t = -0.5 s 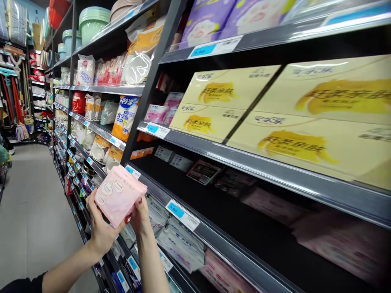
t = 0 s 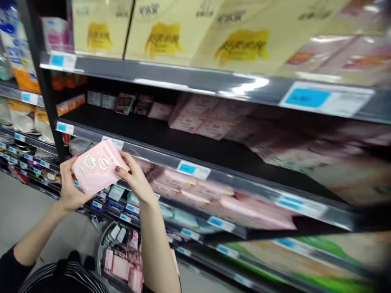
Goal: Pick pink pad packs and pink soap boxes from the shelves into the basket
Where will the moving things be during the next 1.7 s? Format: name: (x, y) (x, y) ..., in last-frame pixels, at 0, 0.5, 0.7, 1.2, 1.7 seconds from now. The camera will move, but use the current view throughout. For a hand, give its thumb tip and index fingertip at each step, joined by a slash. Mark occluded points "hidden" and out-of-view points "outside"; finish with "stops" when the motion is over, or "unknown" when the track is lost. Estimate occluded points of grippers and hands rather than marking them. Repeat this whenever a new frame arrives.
pink pad pack: (100, 167) (151, 194) (162, 194) (193, 188) (211, 232)
left hand: (101, 188)/(76, 156) (132, 207)/(137, 167) (135, 192)/(148, 183) (158, 180)/(186, 185) (176, 254)/(178, 198)
right hand: (113, 168)/(111, 155) (185, 216)/(175, 176) (209, 231)/(208, 170) (213, 194)/(239, 165) outside/(236, 206)

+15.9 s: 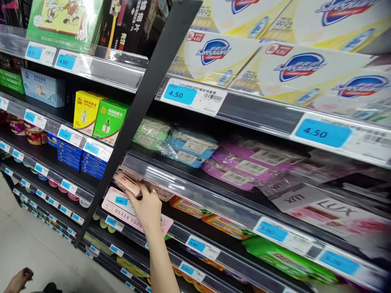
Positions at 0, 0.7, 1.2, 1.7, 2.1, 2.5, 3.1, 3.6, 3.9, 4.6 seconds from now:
pink soap box: (127, 184) (128, 229) (132, 257) (144, 261) (139, 284) (115, 230) (121, 237) (118, 228) (119, 230) (120, 243)
right hand: (130, 190)/(134, 183) (145, 248)/(136, 245) outside/(169, 236) (162, 292)/(176, 240) (180, 284)/(136, 216) (150, 280)/(150, 217) (136, 258)/(146, 224) (140, 243)/(138, 218) (137, 250)/(141, 219) (139, 259)/(151, 225)

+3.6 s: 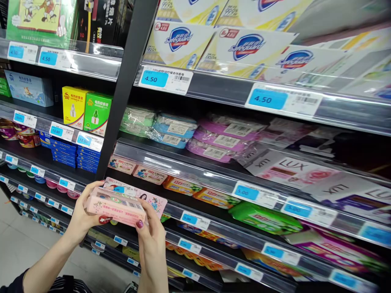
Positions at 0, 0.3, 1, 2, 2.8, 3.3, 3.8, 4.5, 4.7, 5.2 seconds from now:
pink soap box: (116, 208) (117, 209) (118, 221) (124, 230) (136, 238) (137, 242) (120, 223) (143, 232) (144, 232) (140, 238)
left hand: (106, 217)/(102, 182) (106, 221)/(104, 181) (99, 237)/(100, 190) (104, 238)/(111, 221) (123, 260)/(131, 262) (127, 276)/(129, 282) (134, 270)/(129, 194) (132, 258)/(167, 222) (133, 244)/(151, 219) (125, 223)/(136, 224)
right hand: (136, 216)/(134, 198) (133, 223)/(136, 198) (136, 230)/(145, 201) (132, 225)/(139, 219) (122, 210)/(123, 206) unknown

